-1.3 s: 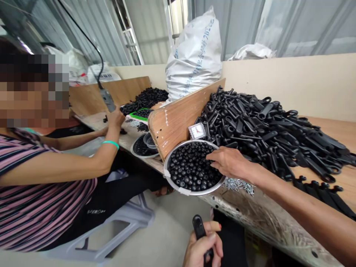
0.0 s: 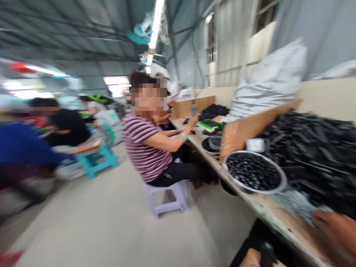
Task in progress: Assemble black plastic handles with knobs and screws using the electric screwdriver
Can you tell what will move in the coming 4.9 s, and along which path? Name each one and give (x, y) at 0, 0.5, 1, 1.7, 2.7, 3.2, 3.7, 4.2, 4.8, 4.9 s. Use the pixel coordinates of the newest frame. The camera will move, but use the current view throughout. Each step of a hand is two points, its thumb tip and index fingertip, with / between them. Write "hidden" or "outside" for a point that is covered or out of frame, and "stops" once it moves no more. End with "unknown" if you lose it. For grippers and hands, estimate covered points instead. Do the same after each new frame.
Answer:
black plastic handle: hidden hidden hidden (271, 237) (264, 217) (260, 207) (291, 251) (301, 259) (306, 266) outside
black round knob: hidden hidden hidden hidden hidden (296, 205) outside outside outside outside

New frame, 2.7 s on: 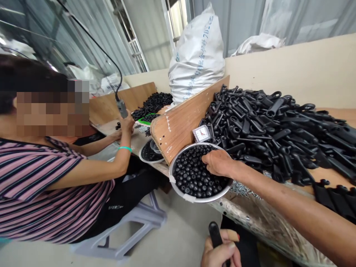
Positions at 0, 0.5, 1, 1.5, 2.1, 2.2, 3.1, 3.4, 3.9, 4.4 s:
black plastic handle: (227, 248) (219, 244) outside outside outside outside outside outside (285, 257) (241, 241)
black round knob: hidden (258, 231) outside outside outside outside outside (289, 239) (276, 232) (236, 222)
right hand: (211, 162)/(208, 164) (263, 242)/(251, 233) outside outside outside outside outside outside outside (254, 186)/(253, 185)

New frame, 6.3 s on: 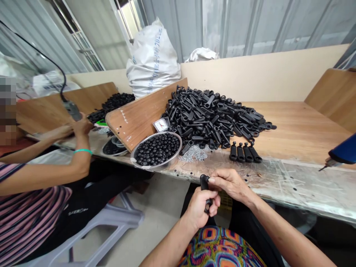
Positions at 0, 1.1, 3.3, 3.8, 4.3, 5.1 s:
black plastic handle: (205, 191) (235, 176) (231, 153) stops
black plastic handle: hidden hidden hidden (144, 192) (133, 197) (168, 191)
black round knob: (209, 180) (230, 163) hidden (234, 144) stops
left hand: (217, 195)/(217, 201) (231, 190)/(223, 172) unknown
right hand: (210, 181)/(215, 188) (231, 168)/(229, 161) (215, 147)/(216, 146) (157, 193)/(155, 195) (204, 153)/(203, 156) (206, 153)/(203, 156)

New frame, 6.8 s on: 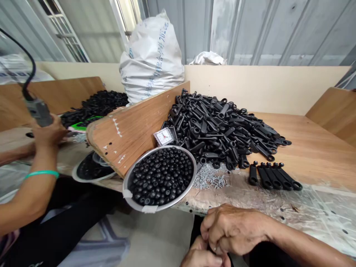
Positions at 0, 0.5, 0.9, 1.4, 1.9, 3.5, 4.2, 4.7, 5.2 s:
black plastic handle: (212, 248) (193, 238) (166, 258) (155, 250) (172, 242) (200, 251) (168, 266) (224, 226) (219, 230)
black round knob: hidden hidden hidden hidden hidden hidden (196, 258) (227, 246) (250, 237)
right hand: (217, 251)/(222, 262) (236, 184)/(231, 187) (215, 173)/(215, 178) (207, 175)/(206, 180) (208, 179)/(209, 185) (158, 170)/(158, 168) outside/(185, 248) (255, 231)/(248, 231) (254, 245)/(242, 235)

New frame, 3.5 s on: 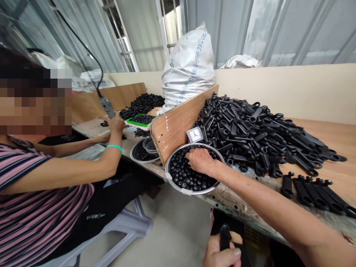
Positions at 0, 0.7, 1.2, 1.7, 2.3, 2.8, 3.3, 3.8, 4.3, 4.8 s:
black plastic handle: (225, 241) (211, 244) (267, 227) (257, 230) (249, 237) (258, 233) outside outside (242, 226) (245, 235)
black round knob: hidden (250, 250) (285, 249) (314, 249) (286, 251) (292, 247) (269, 230) (252, 218) (240, 209) (244, 214)
left hand: (238, 251)/(237, 241) (222, 226)/(214, 204) (282, 225)/(254, 198) (262, 226)/(248, 206) (247, 232)/(239, 208) (266, 235)/(262, 240) outside outside (255, 228)/(249, 214) (254, 234)/(254, 224)
right hand: (190, 162)/(190, 161) (242, 239)/(227, 221) (289, 235)/(280, 235) (289, 244)/(277, 231) (271, 246)/(260, 231) (278, 243)/(263, 228) outside/(285, 262) outside/(288, 246) (261, 192)/(259, 195) (264, 190)/(258, 194)

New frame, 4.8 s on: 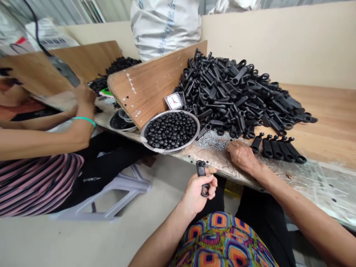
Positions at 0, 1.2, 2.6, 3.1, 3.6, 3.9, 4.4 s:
black plastic handle: (203, 178) (214, 186) (291, 175) (307, 154) (302, 151) stops
black round knob: (203, 164) (218, 173) (282, 156) (302, 141) (298, 138) stops
left hand: (212, 178)/(216, 172) (225, 187)/(223, 191) (267, 201)/(258, 184) unknown
right hand: (233, 150)/(229, 153) (222, 172)/(223, 179) (277, 160)/(270, 156) (296, 141)/(296, 145) unknown

